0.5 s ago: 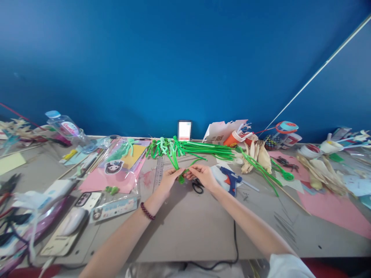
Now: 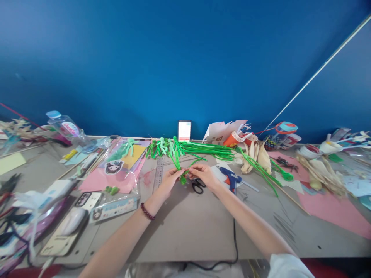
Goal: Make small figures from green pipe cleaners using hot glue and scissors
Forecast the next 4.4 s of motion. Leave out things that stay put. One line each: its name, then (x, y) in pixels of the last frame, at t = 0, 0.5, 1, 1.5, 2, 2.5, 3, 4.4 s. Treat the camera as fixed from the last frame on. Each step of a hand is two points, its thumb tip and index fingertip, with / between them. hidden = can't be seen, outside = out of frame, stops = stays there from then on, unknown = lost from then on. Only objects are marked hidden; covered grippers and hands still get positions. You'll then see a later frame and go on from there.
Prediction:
green pipe cleaner figure: (180, 171) (186, 165) (185, 164) (184, 166) (187, 169) (187, 169) (187, 169) (184, 169)
right hand: (190, 170)/(188, 170) (195, 163)/(194, 164) (193, 165)/(193, 166) (190, 170)/(189, 171) (190, 172)/(186, 173) (190, 172)/(185, 174) (189, 173)/(185, 173) (191, 175)/(188, 168)

